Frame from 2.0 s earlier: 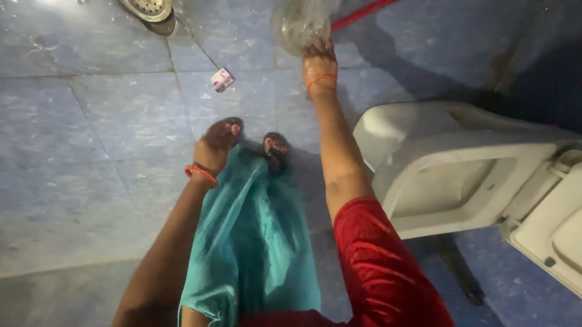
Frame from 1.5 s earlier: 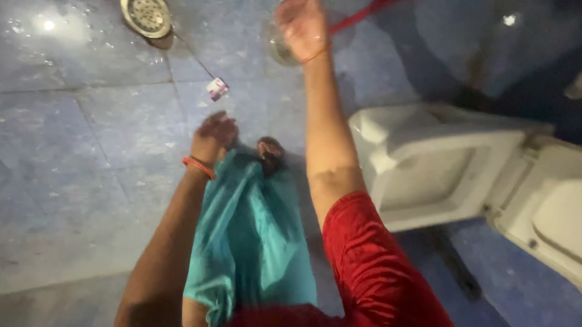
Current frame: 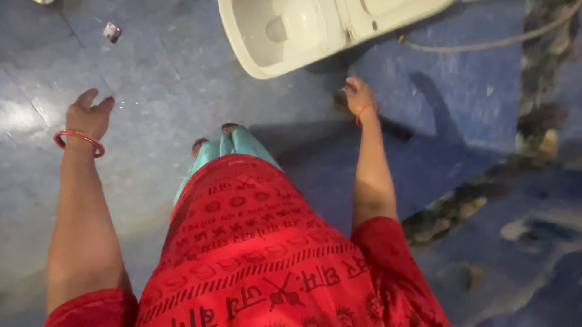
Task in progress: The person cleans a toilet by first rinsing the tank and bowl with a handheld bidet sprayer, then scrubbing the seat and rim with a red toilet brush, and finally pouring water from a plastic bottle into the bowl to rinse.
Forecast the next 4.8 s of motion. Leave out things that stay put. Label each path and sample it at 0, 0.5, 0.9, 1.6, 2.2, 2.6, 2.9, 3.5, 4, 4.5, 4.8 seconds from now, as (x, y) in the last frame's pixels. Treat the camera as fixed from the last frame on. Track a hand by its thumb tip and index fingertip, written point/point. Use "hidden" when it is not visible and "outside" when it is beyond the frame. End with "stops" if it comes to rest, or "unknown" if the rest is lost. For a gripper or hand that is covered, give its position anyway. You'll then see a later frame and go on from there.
left hand: (109, 102)/(95, 96) (138, 119)/(122, 115) (134, 122)/(118, 117) (106, 128)/(94, 123) (75, 133)/(63, 128) (63, 141)/(50, 136) (57, 136)/(45, 131) (48, 117)/(35, 113) (18, 108)/(2, 106) outside outside
right hand: (347, 87)/(348, 80) (332, 86)/(335, 77) (318, 88)/(321, 78) (261, 75)/(262, 62) (244, 66)/(244, 51) (243, 66)/(246, 51) (232, 63)/(233, 48) (215, 49)/(213, 34) (183, 21)/(176, 2) outside outside

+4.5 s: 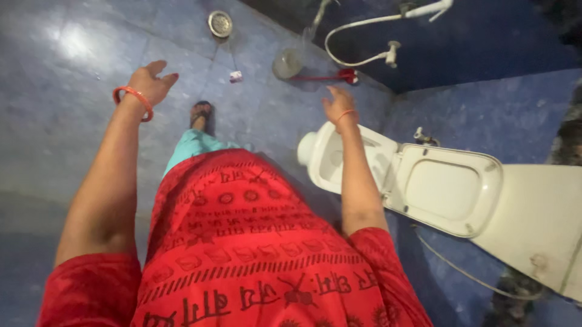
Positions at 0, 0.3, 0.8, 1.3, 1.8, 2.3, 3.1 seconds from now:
left hand: (175, 77)/(162, 64) (158, 42)/(146, 29) (133, 15)/(123, 0) (123, 49)/(114, 36) (143, 68)/(138, 55) (166, 81)/(162, 68) (200, 102)/(198, 89)
right hand: (324, 100)/(329, 87) (324, 88)/(330, 76) (306, 84)/(312, 73) (272, 89)/(278, 77) (273, 125)/(281, 115) (281, 146)/(288, 137) (281, 156)/(288, 151)

